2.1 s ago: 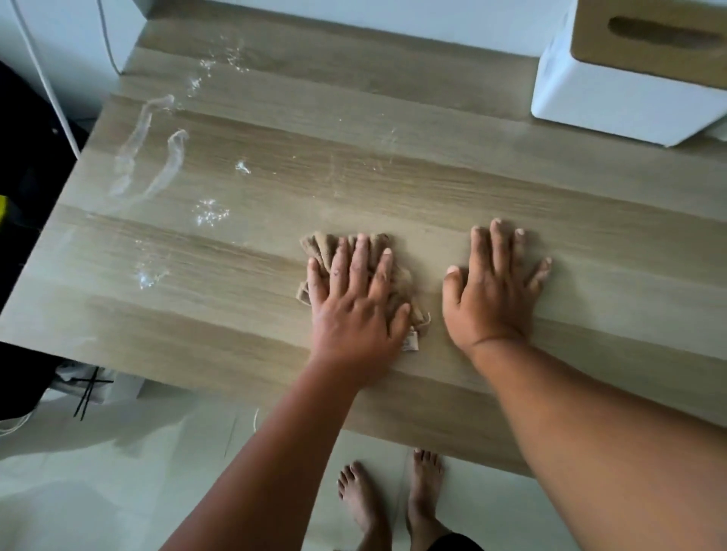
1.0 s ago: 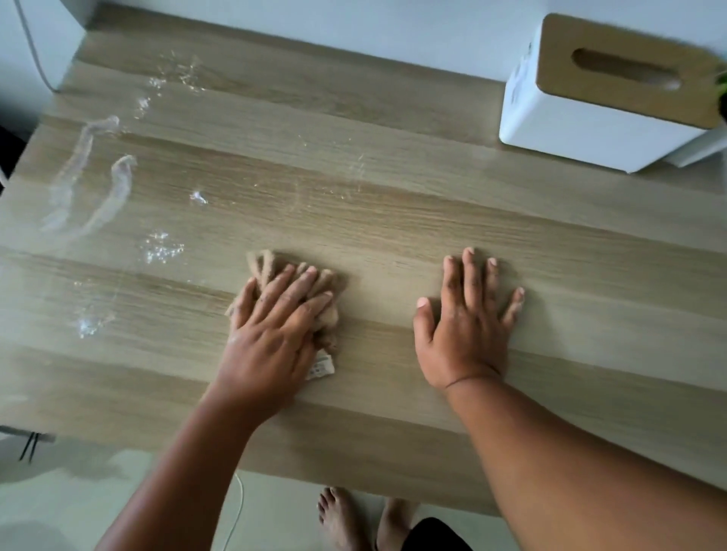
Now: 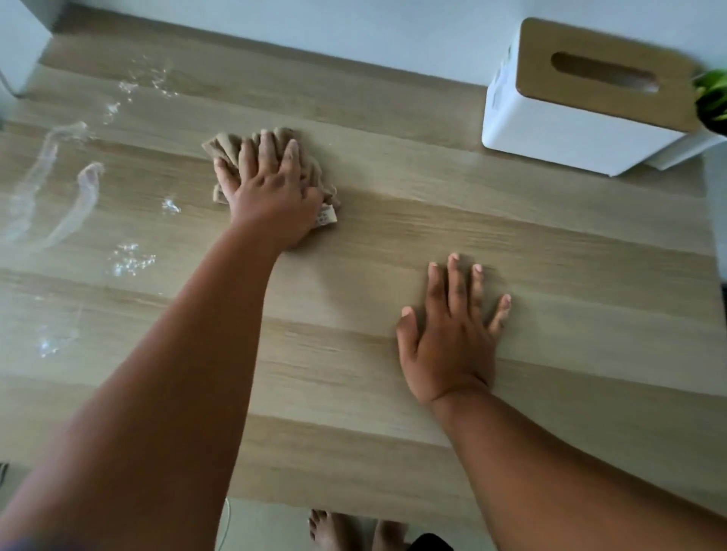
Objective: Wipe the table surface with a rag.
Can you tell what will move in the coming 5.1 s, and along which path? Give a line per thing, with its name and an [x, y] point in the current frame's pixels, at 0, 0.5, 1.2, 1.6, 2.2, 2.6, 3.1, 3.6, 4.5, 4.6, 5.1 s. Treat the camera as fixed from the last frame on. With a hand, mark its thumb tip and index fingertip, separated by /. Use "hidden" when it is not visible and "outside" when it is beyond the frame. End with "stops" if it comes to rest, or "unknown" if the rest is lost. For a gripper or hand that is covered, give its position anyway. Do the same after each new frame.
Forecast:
beige rag with white tag: [268, 176] [297, 253] [386, 114] [342, 117] [353, 191] [305, 320] [216, 366] [302, 279] [256, 381] [248, 390] [124, 446]
left hand: [310, 189]/[289, 144] [322, 284]/[329, 238] [420, 138]/[421, 105] [371, 141]/[376, 107] [390, 216]/[388, 171] [337, 358]/[343, 300] [257, 401]/[254, 329] [339, 309]/[337, 256] [290, 416]/[298, 353] [287, 424]/[291, 363] [170, 477]/[174, 414]
right hand: [412, 311]/[439, 267] [411, 314]/[439, 270] [407, 313]/[437, 270] [408, 313]/[435, 269] [408, 310]/[437, 267] [411, 311]/[438, 267] [410, 311]/[437, 268] [409, 314]/[438, 270] [411, 323]/[436, 274] [414, 324]/[432, 280] [283, 354]/[293, 305]

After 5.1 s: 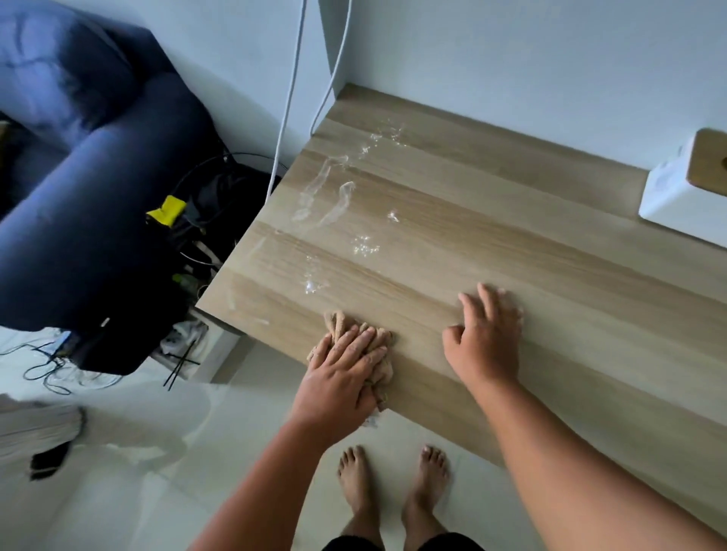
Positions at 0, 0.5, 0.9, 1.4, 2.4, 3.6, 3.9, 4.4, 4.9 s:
beige rag with white tag: [352, 360] [272, 308] [320, 285] [275, 280] [283, 247] [318, 326] [305, 279] [303, 309] [351, 282]
left hand: [377, 389]/[383, 350] [290, 330]/[286, 285] [351, 300]/[331, 256] [297, 289]/[290, 261] [316, 252]/[293, 225] [335, 351]/[347, 318] [334, 292]/[327, 263] [326, 330]/[332, 300] [371, 305]/[374, 277]
right hand: [459, 332]/[465, 302] [436, 305]/[463, 278] [438, 304]/[467, 273] stops

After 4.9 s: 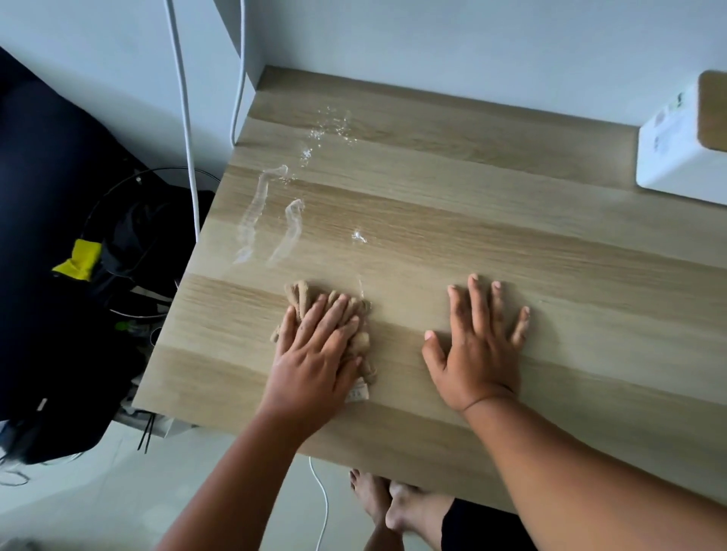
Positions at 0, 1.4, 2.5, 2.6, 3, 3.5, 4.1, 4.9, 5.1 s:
beige rag with white tag: [325, 333] [353, 337] [234, 350] [221, 317] [298, 272] [236, 253] [277, 306] [267, 318] [238, 277]
left hand: [355, 357]/[352, 319] [378, 363]/[386, 326] [266, 361]/[261, 329] [251, 323]/[240, 296] [328, 283]/[321, 248] [266, 257]/[252, 232] [303, 329]/[308, 293] [290, 347]/[293, 311] [265, 296]/[252, 259]

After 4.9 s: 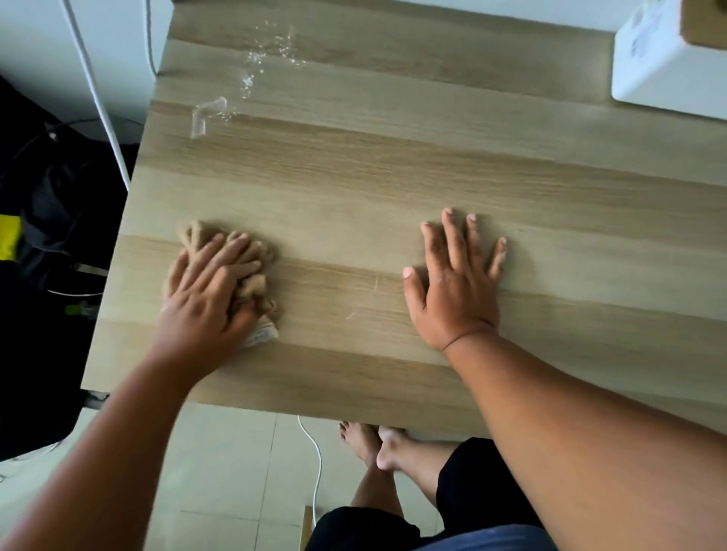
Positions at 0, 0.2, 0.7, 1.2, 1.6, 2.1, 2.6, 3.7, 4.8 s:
beige rag with white tag: [224, 276] [183, 233] [314, 319] [296, 247] [274, 305] [253, 210] [296, 304] [207, 142] [303, 166]
left hand: [255, 305]/[253, 267] [219, 252]/[198, 212] [341, 345]/[344, 301] [337, 256]/[313, 222] [306, 330]/[302, 286] [291, 230]/[269, 191] [334, 332]/[328, 285] [251, 146]/[213, 125] [331, 181]/[329, 153]
right hand: [412, 271]/[430, 227] [412, 271]/[431, 226] [422, 269]/[431, 227] [422, 269]/[430, 226] [420, 270]/[430, 227] [412, 279]/[428, 234] [410, 281]/[424, 237] [412, 181]/[435, 144] [412, 179]/[437, 142]

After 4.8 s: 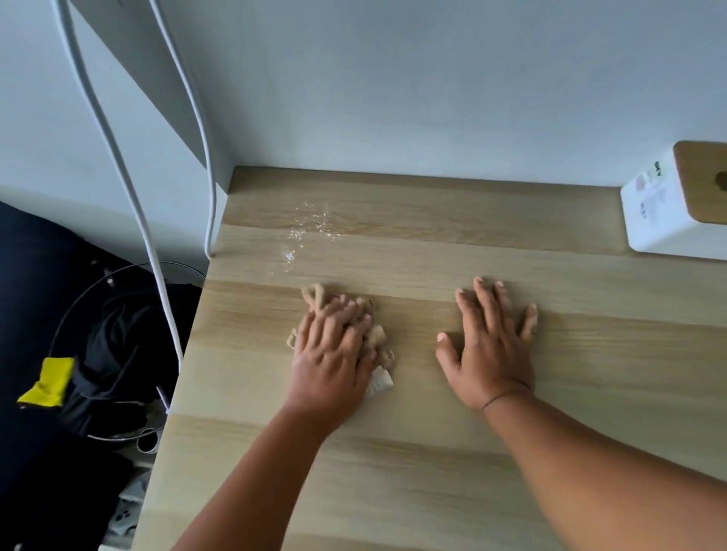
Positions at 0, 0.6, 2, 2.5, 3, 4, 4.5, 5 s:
beige rag with white tag: [340, 334] [275, 289] [277, 293] [328, 346] [380, 301] [319, 294] [340, 233] [288, 246]
left hand: [366, 348]/[362, 319] [306, 290]/[279, 257] [307, 306]/[292, 266] [348, 367]/[351, 324] [405, 323]/[407, 284] [340, 315]/[339, 276] [370, 247]/[361, 211] [314, 261]/[308, 227]

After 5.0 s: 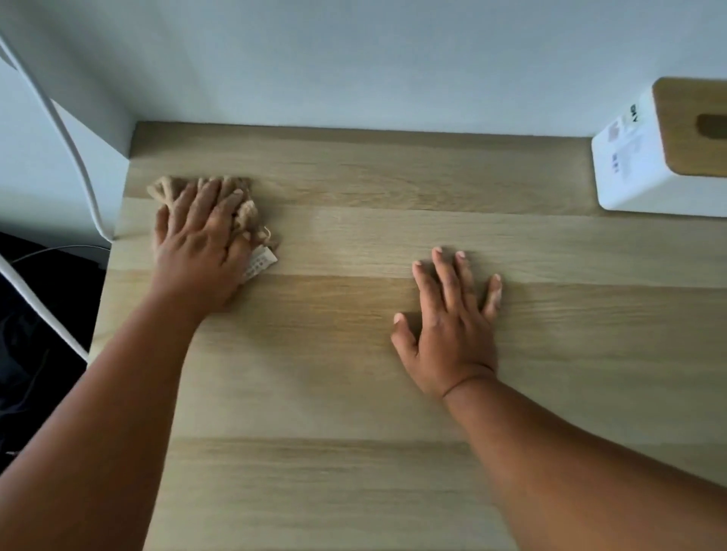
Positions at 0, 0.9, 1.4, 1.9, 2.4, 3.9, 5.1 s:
beige rag with white tag: [210, 223] [175, 207] [354, 219] [181, 183] [196, 225] [300, 242] [372, 350]
left hand: [244, 239]/[236, 197] [216, 207]/[185, 175] [386, 245]/[386, 202] [218, 182]/[198, 153] [234, 232]/[220, 192] [342, 249]/[322, 206] [293, 378]/[255, 343]
right hand: [401, 316]/[422, 266] [401, 315]/[423, 265] [401, 316]/[423, 266] [402, 315]/[424, 264] [402, 315]/[422, 266] [407, 315]/[421, 265] [359, 367]/[349, 318]

